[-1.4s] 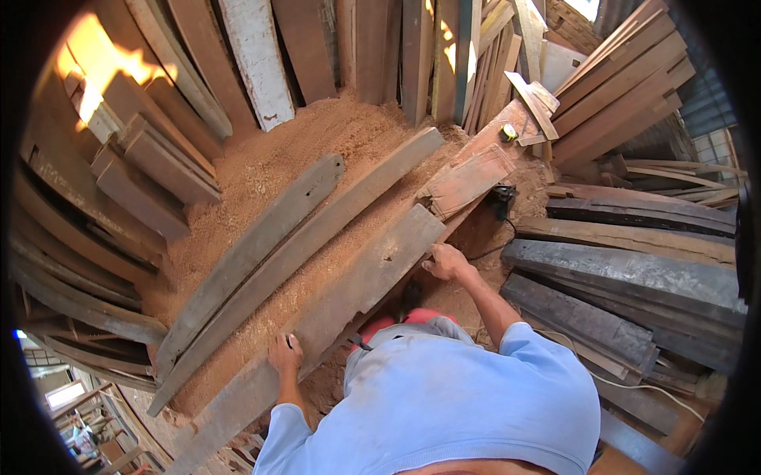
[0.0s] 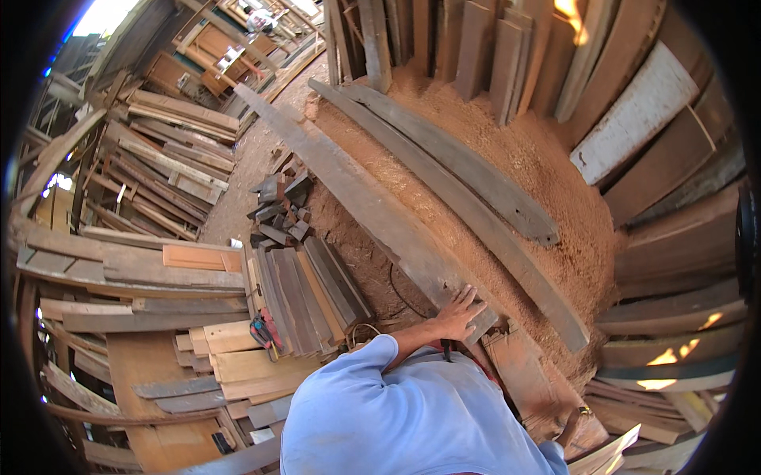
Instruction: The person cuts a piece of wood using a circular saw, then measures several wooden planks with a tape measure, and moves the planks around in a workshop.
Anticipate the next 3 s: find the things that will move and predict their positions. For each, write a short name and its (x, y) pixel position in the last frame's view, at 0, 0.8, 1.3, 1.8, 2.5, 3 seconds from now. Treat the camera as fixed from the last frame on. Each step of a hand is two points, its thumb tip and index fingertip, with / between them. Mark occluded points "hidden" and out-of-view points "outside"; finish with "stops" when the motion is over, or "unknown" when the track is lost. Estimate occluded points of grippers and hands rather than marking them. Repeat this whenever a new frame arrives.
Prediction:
yellow and black tape measure: (583, 411) (407, 222) (347, 171) (336, 139) (339, 142) (440, 226)
long wide gray-brown wooden plank: (366, 204) (339, 172) (339, 172) (339, 172) (339, 172) (368, 195)
left hand: (473, 328)/(483, 302) (433, 240)/(438, 242) (359, 207)/(358, 204) (337, 183)/(337, 185) (333, 185)/(336, 190) (377, 216)/(380, 228)
right hand: (586, 401)/(599, 406) (426, 248)/(439, 224) (386, 189)/(378, 181) (369, 148)/(361, 146) (372, 158)/(362, 151) (453, 227)/(459, 223)

